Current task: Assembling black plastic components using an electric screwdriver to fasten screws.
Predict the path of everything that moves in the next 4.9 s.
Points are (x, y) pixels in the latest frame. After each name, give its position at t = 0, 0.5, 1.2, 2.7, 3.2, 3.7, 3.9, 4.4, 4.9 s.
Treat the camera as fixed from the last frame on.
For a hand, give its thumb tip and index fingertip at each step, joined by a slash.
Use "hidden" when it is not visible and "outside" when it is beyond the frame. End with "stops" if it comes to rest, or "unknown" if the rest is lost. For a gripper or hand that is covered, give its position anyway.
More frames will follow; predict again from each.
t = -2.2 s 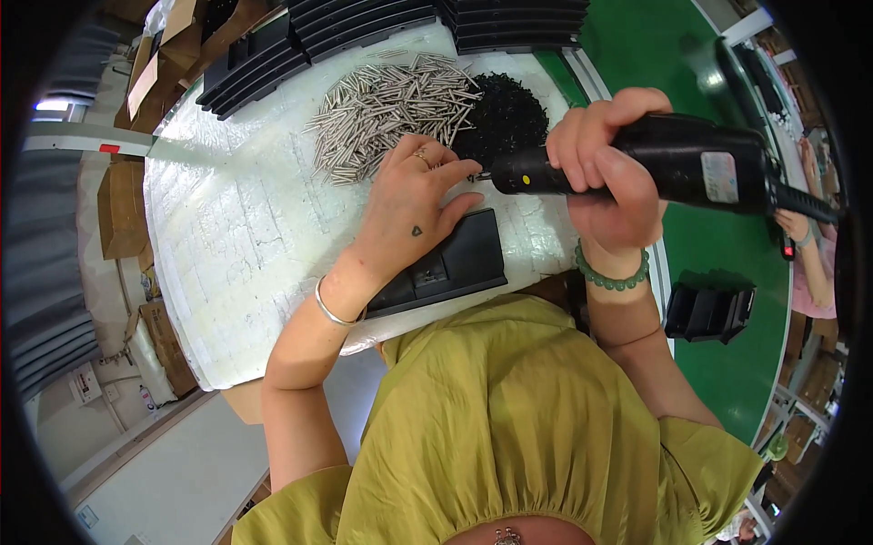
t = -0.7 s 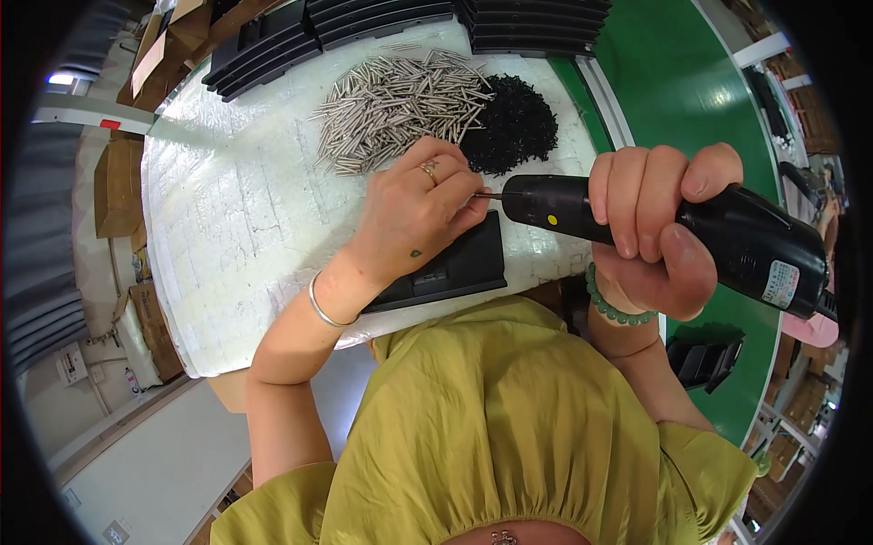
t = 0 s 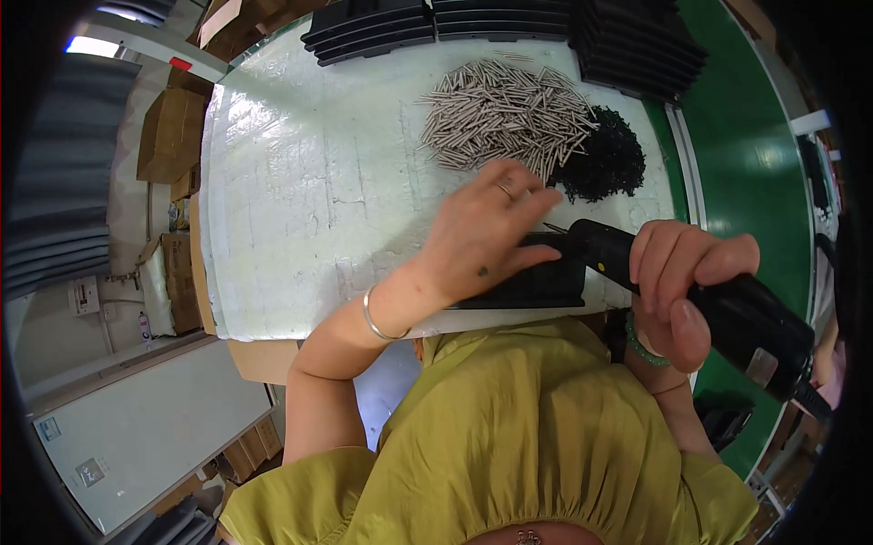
black electric screwdriver: (696, 297) (709, 286) (654, 280) (674, 197) (673, 182) (680, 189) (667, 174) (697, 204) (704, 210)
left hand: (540, 218)/(543, 202) (427, 161)/(428, 152) (483, 260)/(488, 251) (522, 304)/(518, 243) (532, 262)/(527, 216) (543, 213)/(538, 194) (549, 209)/(547, 190) (549, 192)/(551, 178) (554, 194)/(548, 184)
right hand: (676, 320)/(714, 274) (709, 302)/(734, 254) (638, 309)/(669, 253) (683, 191)/(690, 130) (664, 166)/(670, 119) (680, 181)/(680, 134) (652, 163)/(666, 124) (710, 197)/(724, 143) (734, 224)/(750, 163)

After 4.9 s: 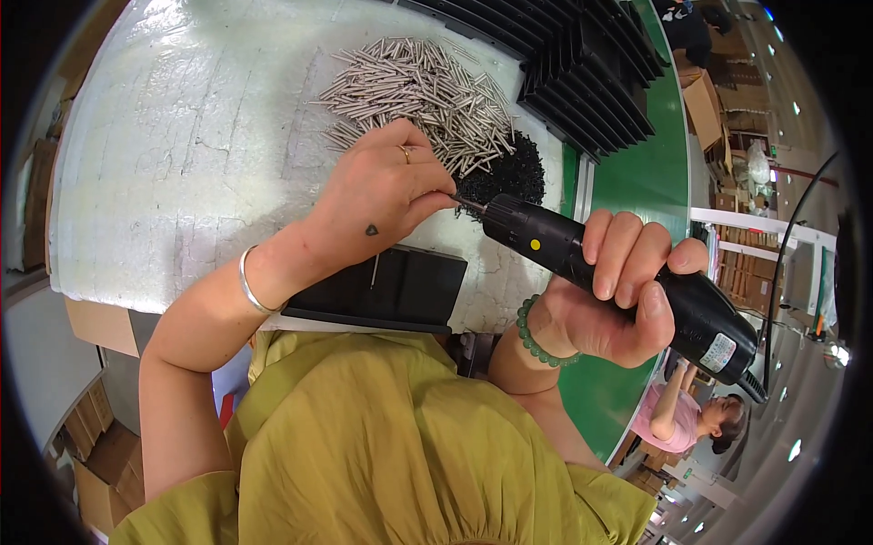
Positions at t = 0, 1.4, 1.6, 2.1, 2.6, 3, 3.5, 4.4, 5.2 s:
black electric screwdriver: (628, 277) (611, 313) (576, 331) (557, 332) (545, 324) (535, 329) (524, 330) (625, 297) (647, 304)
silver metal pin: hidden (368, 172) (390, 243) (395, 255) (395, 254) (399, 256) (398, 258) hidden hidden
left hand: (446, 202)/(444, 189) (345, 179)/(358, 167) (364, 256)/(379, 243) (371, 270)/(383, 259) (372, 268)/(382, 257) (377, 270)/(384, 261) (379, 275)/(385, 269) (364, 249)/(373, 220) (457, 213)/(468, 201)
right hand: (655, 299)/(692, 254) (636, 336)/(663, 298) (592, 368)/(643, 327) (564, 378)/(604, 333) (546, 364)/(588, 315) (495, 367)/(553, 325) (469, 368)/(524, 322) (650, 323)/(685, 275) (682, 350)/(720, 313)

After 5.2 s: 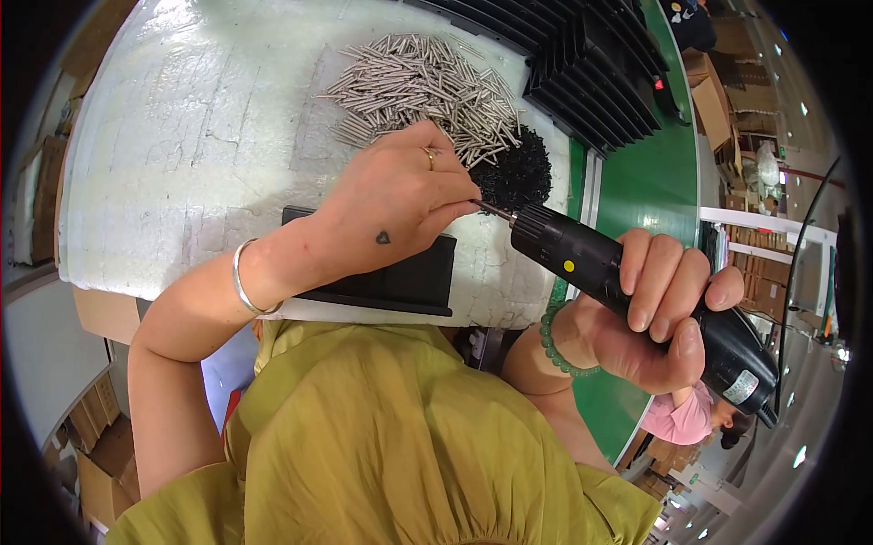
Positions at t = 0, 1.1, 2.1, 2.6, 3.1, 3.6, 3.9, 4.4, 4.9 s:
black electric screwdriver: (651, 292) (593, 298) (482, 272) (441, 285) (570, 184) (608, 260) (615, 284) (608, 306) (601, 276)
left hand: (461, 204)/(471, 193) (316, 162)/(323, 151) (344, 254)/(345, 242) (359, 263)/(355, 255) (361, 253)/(351, 241) (425, 207)/(431, 185) (426, 214)/(425, 195) (420, 243)/(421, 225) (343, 145)/(345, 134)
right hand: (688, 339)/(726, 300) (612, 336)/(655, 293) (468, 310)/(504, 242) (384, 301)/(420, 236) (560, 164)/(585, 123) (638, 280)/(686, 220) (661, 338)/(701, 286) (635, 369)/(685, 319) (623, 305)/(660, 259)

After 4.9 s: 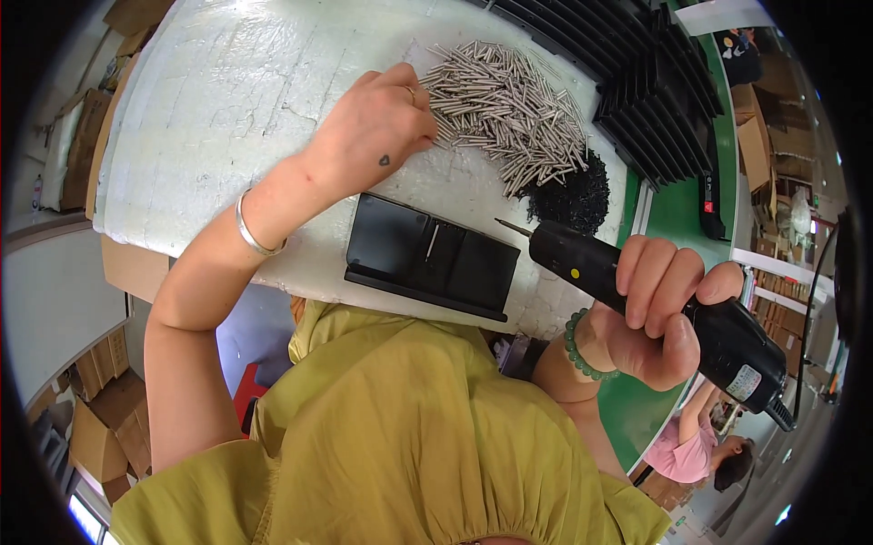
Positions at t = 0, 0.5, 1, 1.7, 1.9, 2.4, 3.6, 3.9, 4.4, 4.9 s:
black electric screwdriver: (662, 300) (651, 316) (629, 311) (602, 311) (580, 311) (590, 317) (691, 340) (700, 335) (661, 284) (692, 331)
black plastic panel: hidden hidden hidden hidden hidden hidden outside outside (449, 262) (438, 262)
left hand: (421, 140)/(425, 130) (441, 220)/(452, 208) (434, 238)/(443, 229) (442, 238)/(435, 236) (441, 239)/(432, 237) (439, 255)/(438, 245) outside outside (436, 293)/(478, 221) (541, 221)/(559, 216)
right hand: (675, 328)/(709, 292) (669, 352)/(716, 310) (623, 345)/(666, 300) (558, 334)/(615, 294) (507, 342)/(570, 303) (531, 316)/(587, 269) (697, 333)/(714, 310) (710, 344)/(731, 312) (653, 272)/(677, 249) (697, 344)/(733, 315)

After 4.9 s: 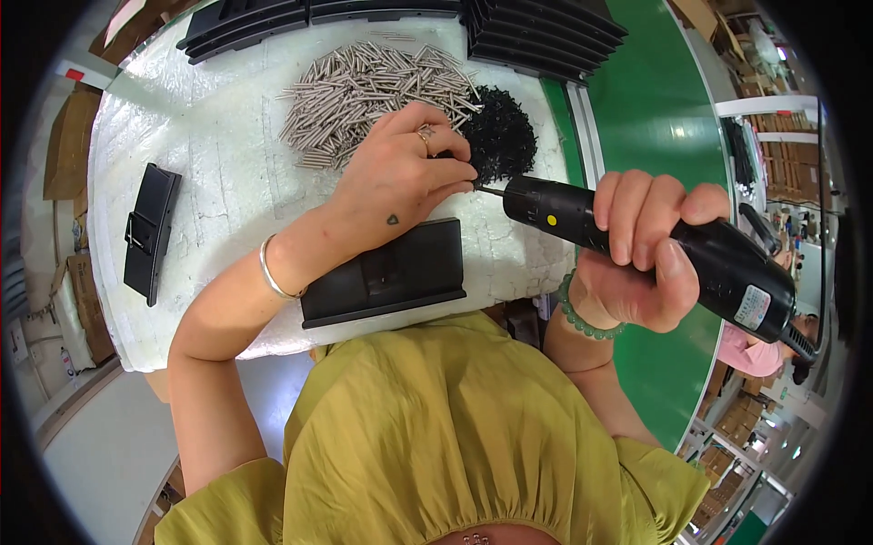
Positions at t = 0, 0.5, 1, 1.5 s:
black electric screwdriver: (652, 245) (653, 250) (650, 236) (623, 255)
left hand: (457, 187)/(471, 173) (465, 188)/(466, 174) (449, 174)/(447, 158) (302, 169)/(304, 157)
right hand: (667, 259)/(706, 201) (683, 282)/(722, 227) (681, 256)/(712, 216) (667, 293)/(712, 235)

